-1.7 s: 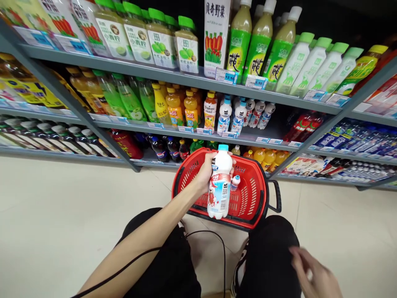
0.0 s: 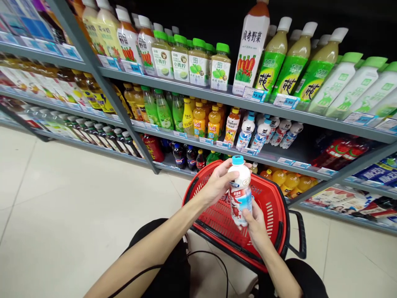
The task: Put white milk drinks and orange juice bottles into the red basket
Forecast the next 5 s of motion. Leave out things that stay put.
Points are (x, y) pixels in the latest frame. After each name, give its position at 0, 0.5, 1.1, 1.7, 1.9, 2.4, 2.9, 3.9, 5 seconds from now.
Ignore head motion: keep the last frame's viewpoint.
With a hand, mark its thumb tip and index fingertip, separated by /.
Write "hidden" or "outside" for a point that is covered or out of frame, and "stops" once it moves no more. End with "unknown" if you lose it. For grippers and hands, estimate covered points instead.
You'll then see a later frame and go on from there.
white milk drink bottle with red strawberry label: (240, 191) (241, 193) (239, 193) (233, 184) (231, 184) (232, 184) (243, 187) (238, 188) (237, 188)
left hand: (242, 173)/(246, 165) (243, 173)/(246, 165) (241, 169)/(243, 164) (227, 156)/(234, 154) (222, 157)/(231, 154) (221, 156)/(230, 155) (229, 157)/(225, 165) (223, 158)/(227, 161) (212, 152)/(230, 160)
right hand: (242, 208)/(238, 202) (242, 208)/(237, 198) (243, 205)/(235, 199) (238, 211)/(242, 189) (234, 211)/(245, 189) (238, 209)/(246, 188) (264, 195)/(243, 200) (241, 215)/(262, 198) (255, 196)/(238, 213)

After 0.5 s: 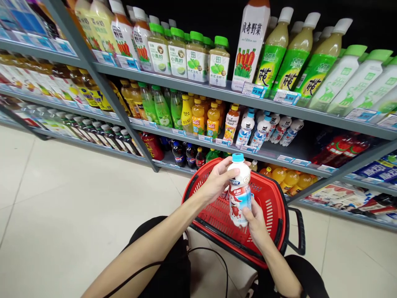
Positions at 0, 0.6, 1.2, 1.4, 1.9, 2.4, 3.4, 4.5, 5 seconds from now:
white milk drink bottle with red strawberry label: (239, 190) (238, 191) (232, 182) (230, 182) (231, 181) (242, 185) (237, 186) (236, 186) (240, 186)
left hand: (242, 170)/(245, 163) (240, 166)/(242, 162) (226, 153)/(233, 152) (221, 154)/(230, 152) (220, 154)/(229, 152) (228, 155)/(224, 163) (222, 155)/(226, 159) (211, 149)/(229, 157) (216, 151)/(235, 157)
right hand: (241, 206)/(237, 196) (243, 203)/(234, 197) (237, 208)/(241, 187) (233, 208)/(244, 186) (237, 207)/(245, 186) (263, 193)/(242, 198) (240, 212)/(261, 195) (255, 194)/(237, 211) (252, 198)/(238, 216)

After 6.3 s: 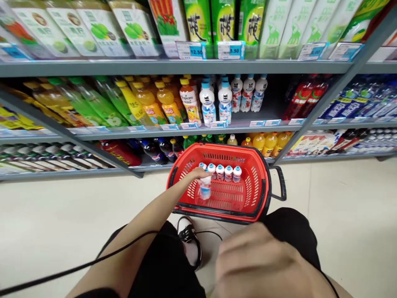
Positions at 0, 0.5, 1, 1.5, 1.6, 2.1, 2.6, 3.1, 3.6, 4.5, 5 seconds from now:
white milk drink bottle with blue label: (225, 102) (225, 102) (225, 102) (225, 103) (224, 105) (229, 100) (216, 162) (216, 165) stops

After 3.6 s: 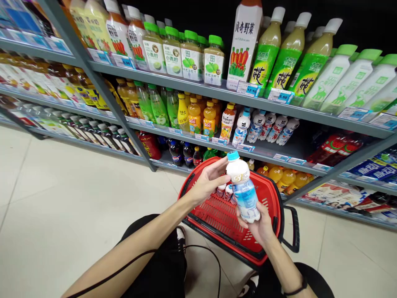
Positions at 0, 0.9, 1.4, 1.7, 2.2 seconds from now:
white milk drink bottle with blue label: (243, 188) (241, 187) (242, 188) (238, 185) (233, 182)
left hand: (232, 178)/(234, 155) (238, 185)/(238, 162) (237, 181)/(239, 163) (229, 168)/(233, 160) (219, 156)/(227, 154)
right hand: (254, 201)/(239, 202) (252, 196)/(237, 204) (253, 197)/(239, 209) (251, 199)/(238, 201) (242, 206)/(249, 188)

